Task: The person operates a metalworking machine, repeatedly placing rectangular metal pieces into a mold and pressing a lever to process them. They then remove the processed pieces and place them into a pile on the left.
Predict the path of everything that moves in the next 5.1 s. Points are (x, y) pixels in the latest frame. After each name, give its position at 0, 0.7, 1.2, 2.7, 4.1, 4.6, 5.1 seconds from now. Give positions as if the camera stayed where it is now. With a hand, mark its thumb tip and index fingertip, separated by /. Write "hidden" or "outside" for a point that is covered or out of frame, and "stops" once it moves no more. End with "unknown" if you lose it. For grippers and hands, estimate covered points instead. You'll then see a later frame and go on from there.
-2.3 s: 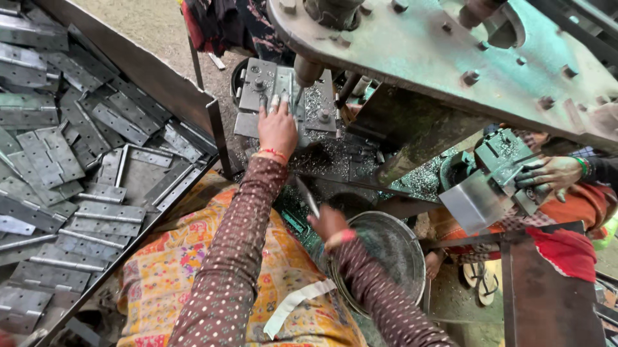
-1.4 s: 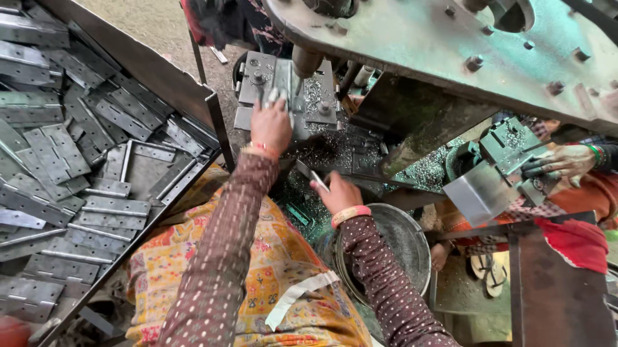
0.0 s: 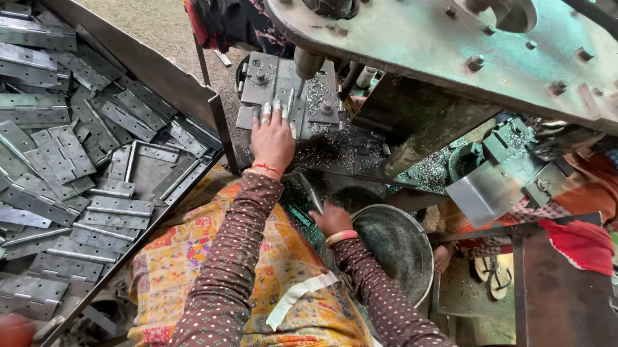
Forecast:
metal machine lever: (309, 191) (311, 193) (310, 191) (312, 179) stops
steel hinge: (289, 108) (289, 105) (289, 88) (292, 73) stops
steel hinge: (63, 154) (63, 154) (63, 154) (67, 161) (296, 116) (293, 113) (292, 111)
left hand: (286, 128)/(282, 119) (286, 130)/(284, 124) (290, 123)/(288, 112) (110, 150)/(97, 141) (293, 135)/(291, 125) stops
right hand: (310, 212)/(325, 209) (313, 218)/(325, 215) (310, 211)/(323, 209) (326, 205)/(342, 202) (317, 204)/(335, 201) stops

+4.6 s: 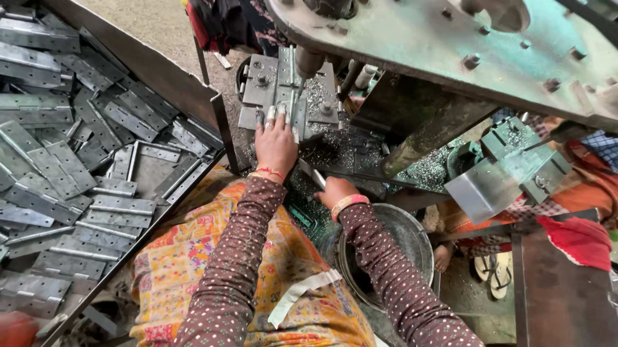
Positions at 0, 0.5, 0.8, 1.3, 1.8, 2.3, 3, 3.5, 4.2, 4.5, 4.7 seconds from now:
metal machine lever: (311, 173) (313, 177) (312, 189) (313, 186) (312, 189) (313, 170) (312, 172) (310, 185) (314, 191) (312, 173) (310, 192)
steel hinge: (289, 109) (288, 107) (287, 100) (289, 86) (289, 79) (294, 119) (287, 112) (289, 113) (291, 104) (292, 93) (288, 93)
left hand: (289, 133)/(285, 124) (287, 130)/(285, 123) (290, 122)/(286, 115) (293, 113)/(292, 113) (289, 107)/(287, 109) (298, 148)/(293, 135) (298, 119)/(277, 100) (289, 128)/(287, 123) (292, 125)/(288, 111) (293, 118)/(290, 114) (295, 119)/(288, 113)
right hand: (317, 195)/(330, 191) (318, 199)/(331, 196) (315, 211)/(327, 208) (315, 205)/(328, 203) (316, 212)/(329, 208) (322, 168)/(340, 164) (328, 166)/(341, 164) (309, 209)/(327, 196) (316, 209)/(327, 206) (317, 200)/(334, 196) (313, 212)/(326, 208)

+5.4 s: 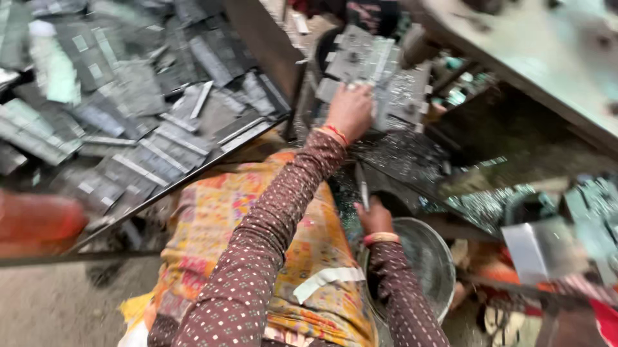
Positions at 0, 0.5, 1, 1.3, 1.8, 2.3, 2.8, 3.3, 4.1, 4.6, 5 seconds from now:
metal machine lever: (361, 183) (361, 166) (369, 173) (364, 172) (365, 167) (361, 173) (360, 184) (356, 177) (370, 164) stops
steel hinge: (135, 89) (134, 79) (162, 84) (281, 64) (368, 109) (369, 101) (373, 95) (377, 76) (374, 98) (379, 96) (354, 98)
left hand: (368, 109)/(364, 110) (171, 90)/(140, 74) (161, 92)/(143, 77) (268, 71)/(273, 55) (359, 130)/(358, 120) (359, 123)/(359, 112) (362, 115)/(359, 112) (366, 110)/(365, 106) (361, 127)/(360, 120) (381, 115)/(375, 112) (357, 121)/(351, 98)
right hand: (355, 204)/(369, 205) (366, 197)/(380, 205) (368, 201)/(382, 205) (360, 194)/(376, 198) (361, 192)/(377, 191) (360, 198)/(373, 198) (356, 202)/(369, 205) (353, 200)/(365, 203) (379, 165)/(395, 167) (395, 162)/(408, 163) (392, 164)/(400, 168)

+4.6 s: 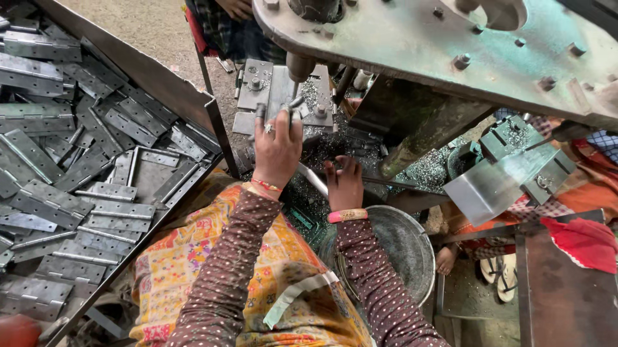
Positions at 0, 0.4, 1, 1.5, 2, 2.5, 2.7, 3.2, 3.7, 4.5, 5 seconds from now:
metal machine lever: (309, 176) (310, 174) (310, 192) (310, 189) (310, 192) (318, 198) (318, 193) (313, 182) (313, 182) (314, 178) (314, 196)
steel hinge: (285, 111) (270, 119) (287, 115) (288, 102) (287, 93) (291, 86) stops
steel hinge: (50, 206) (50, 206) (50, 206) (50, 206) (50, 206) (50, 206) (50, 206) (49, 207) (46, 207) (293, 130) (292, 121)
left hand: (295, 126)/(290, 125) (282, 138)/(269, 119) (284, 137)/(283, 130) (288, 131)/(287, 126) (287, 124)/(286, 120) (294, 114)/(294, 115) (271, 129)/(270, 125) (68, 194)/(46, 191) (54, 209)/(30, 203) (298, 148)/(287, 136) (290, 138)/(287, 128)
right hand: (327, 163)/(341, 159) (326, 165)/(338, 165) (312, 214)/(324, 206) (312, 208)/(323, 204) (312, 211)/(323, 207) (319, 217)/(331, 215) (322, 214)/(336, 209) (324, 208)/(339, 208) (324, 208)/(340, 206) (317, 202)/(333, 195) (318, 215)/(330, 212)

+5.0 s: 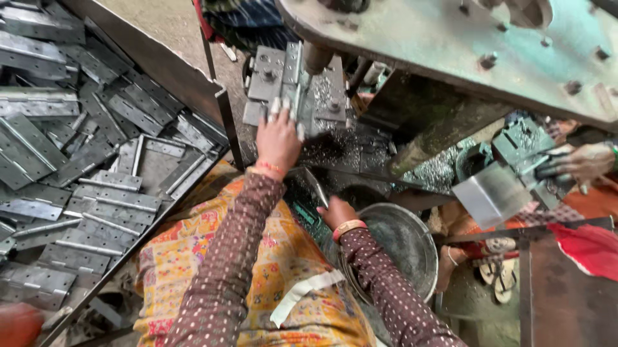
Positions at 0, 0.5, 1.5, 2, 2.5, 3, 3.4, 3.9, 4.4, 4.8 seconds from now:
metal machine lever: (315, 186) (313, 175) (311, 192) (312, 186) (314, 161) (313, 166) (316, 169) (315, 170) (314, 165) (316, 178)
steel hinge: (295, 109) (287, 84) (291, 89) (290, 69) (296, 108) (280, 92) (293, 116) (295, 103) (293, 93) (294, 94)
left hand: (292, 127)/(290, 117) (292, 111)/(290, 108) (297, 108)/(293, 104) (293, 90)/(291, 89) (296, 143)/(292, 129) (298, 109)/(296, 102) (295, 130)/(289, 115) (293, 114)/(290, 111) stops
right hand: (319, 205)/(331, 203) (319, 197)/(333, 195) (315, 209)/(326, 207) (312, 205)/(326, 202) (323, 155)/(338, 154) (331, 154)/(345, 152) (326, 158)/(341, 156) (314, 193)/(335, 178) (320, 189)/(333, 183) (320, 196)/(330, 193)

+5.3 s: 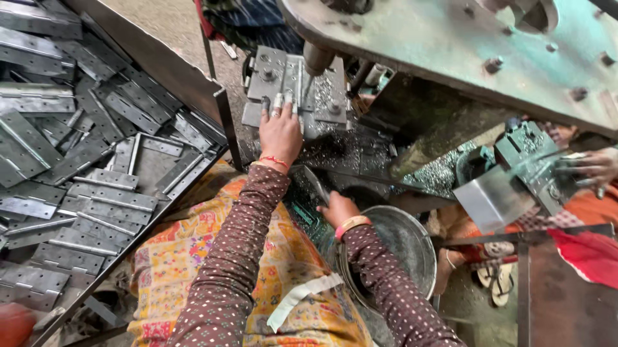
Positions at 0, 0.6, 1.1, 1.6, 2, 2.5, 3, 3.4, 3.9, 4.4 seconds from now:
steel hinge: (295, 89) (293, 80) (294, 73) (293, 79) (300, 81) (300, 81) (300, 81) (300, 81) (300, 81) hidden
steel hinge: (123, 207) hidden hidden hidden hidden (103, 214) (224, 137) (302, 132) (300, 122) (300, 104)
left hand: (295, 120)/(292, 115) (295, 108)/(292, 104) (295, 104)/(293, 105) (295, 111)/(291, 111) (187, 167)/(191, 159) (131, 203)/(135, 199) (230, 112)/(227, 99) (301, 150)/(294, 134) (300, 145)/(296, 133) (296, 131)/(294, 126)
right hand: (318, 206)/(331, 202) (325, 200)/(340, 194) (322, 198)/(337, 192) (318, 211)/(331, 209) (326, 201)/(341, 201) (325, 204)/(339, 207) (321, 205)/(337, 203) (320, 202)/(335, 197) (321, 215)/(334, 214) (319, 213)/(331, 211)

